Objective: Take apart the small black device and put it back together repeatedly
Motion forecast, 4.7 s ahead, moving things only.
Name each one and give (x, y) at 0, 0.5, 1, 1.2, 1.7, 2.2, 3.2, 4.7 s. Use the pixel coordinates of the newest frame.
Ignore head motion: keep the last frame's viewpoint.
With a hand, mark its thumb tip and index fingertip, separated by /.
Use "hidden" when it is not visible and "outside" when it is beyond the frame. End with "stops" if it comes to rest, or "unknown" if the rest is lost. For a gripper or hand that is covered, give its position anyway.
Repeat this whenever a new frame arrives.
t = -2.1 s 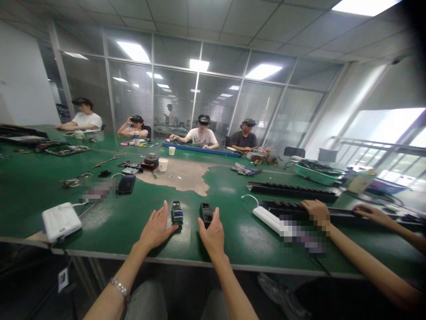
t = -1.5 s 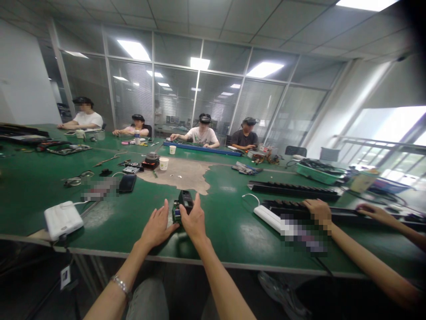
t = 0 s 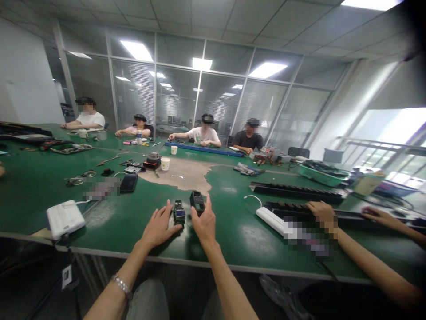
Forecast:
black device cover: (197, 202) (203, 213) (201, 211) (191, 201) (177, 207) (177, 209) (198, 211) (180, 206)
left hand: (180, 226)/(173, 204) (178, 224)/(171, 203) (178, 224)/(170, 202) (177, 223)/(168, 202) (173, 224)/(167, 201) (171, 225)/(168, 201) (178, 224)/(169, 200) (176, 221)/(167, 197)
right hand: (195, 207)/(208, 196) (200, 220)/(215, 208) (199, 217)/(212, 206) (190, 207)/(202, 196) (176, 213)/(188, 199) (176, 214)/(186, 201) (196, 218)/(210, 205) (179, 211)/(191, 198)

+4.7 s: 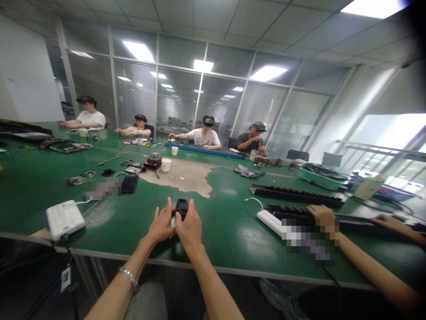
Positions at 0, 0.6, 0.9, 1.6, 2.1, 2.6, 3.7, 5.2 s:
black device cover: (182, 208) (181, 211) (181, 212) (202, 211) (201, 214) (189, 206) (182, 211) (200, 213)
left hand: (178, 223)/(169, 199) (177, 224)/(171, 200) (177, 224)/(172, 200) (183, 230)/(172, 199) (184, 229)/(173, 199) (183, 228)/(172, 199) (177, 227)/(173, 199) (184, 230)/(173, 199)
right hand: (181, 214)/(193, 200) (180, 218)/(192, 204) (180, 219)/(192, 206) (200, 219)/(212, 207) (199, 222)/(210, 210) (188, 212)/(200, 200) (181, 217)/(194, 204) (198, 220)/(210, 209)

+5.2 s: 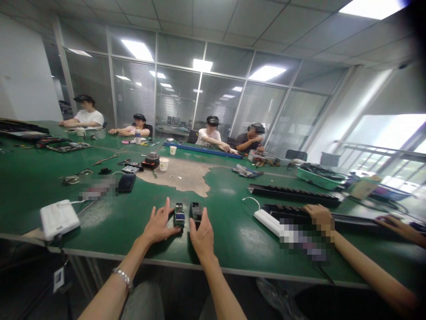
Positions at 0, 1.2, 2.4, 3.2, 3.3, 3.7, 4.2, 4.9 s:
black device cover: (196, 212) (179, 209) (191, 199) (195, 213) (195, 214) (194, 208) (179, 208) (178, 211)
left hand: (180, 229)/(169, 198) (173, 226)/(169, 199) (179, 231)/(171, 199) (179, 228)/(171, 199) (179, 229)/(170, 199) (179, 230)/(169, 199) (173, 227)/(168, 199) (172, 224)/(169, 199)
right hand: (194, 219)/(206, 208) (177, 214)/(192, 200) (189, 206)/(206, 195) (194, 221)/(208, 210) (194, 222)/(208, 210) (193, 214)/(208, 203) (177, 213)/(195, 200) (176, 217)/(192, 205)

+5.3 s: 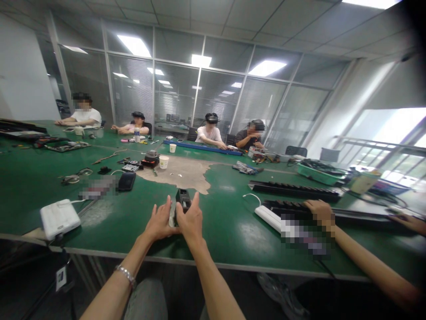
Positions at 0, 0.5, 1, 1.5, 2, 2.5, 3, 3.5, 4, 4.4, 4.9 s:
black device cover: (184, 199) (195, 210) (196, 211) (197, 207) (181, 205) (180, 209) (179, 208) (184, 199) (197, 211) stops
right hand: (182, 205)/(200, 193) (195, 215)/(209, 204) (194, 218)/(208, 205) (195, 213)/(208, 201) (179, 210)/(193, 196) (177, 215)/(192, 199) (178, 213)/(191, 200) (183, 205)/(200, 193) (194, 216)/(207, 205) (194, 218)/(208, 205) (197, 214)/(208, 203)

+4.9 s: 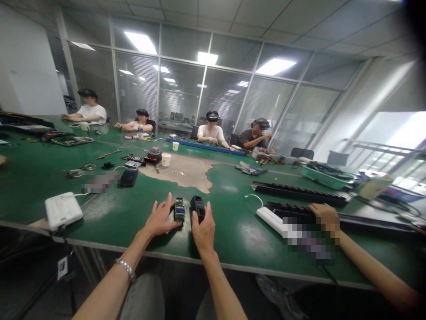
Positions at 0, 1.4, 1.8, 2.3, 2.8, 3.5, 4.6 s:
black device cover: (197, 207) (178, 206) (179, 203) (198, 208) (198, 210) (185, 199) (178, 205)
right hand: (197, 212)/(208, 202) (175, 212)/(190, 200) (177, 208)/(193, 196) (196, 212)/(210, 202) (194, 215)/(211, 204) (184, 203)/(200, 191) (176, 209)/(190, 198)

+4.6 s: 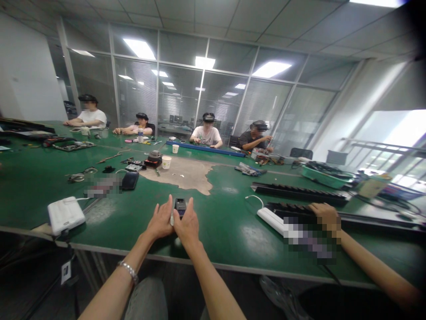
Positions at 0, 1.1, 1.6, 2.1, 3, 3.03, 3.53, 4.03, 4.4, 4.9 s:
black device cover: (180, 207) (201, 208) (200, 212) (201, 212) (183, 204) (183, 204) (180, 209) (179, 209) (180, 208) hidden
left hand: (175, 220)/(171, 196) (182, 225)/(171, 195) (182, 225)/(171, 196) (182, 224)/(172, 196) (177, 224)/(170, 195) (177, 224)/(169, 196) (173, 219)/(170, 196) (175, 220)/(170, 196) (175, 220)/(170, 195) (180, 226)/(170, 196)
right hand: (178, 212)/(192, 200) (198, 212)/(214, 203) (198, 217)/(214, 207) (199, 218)/(215, 207) (181, 206)/(197, 196) (181, 206)/(197, 196) (177, 216)/(193, 202) stops

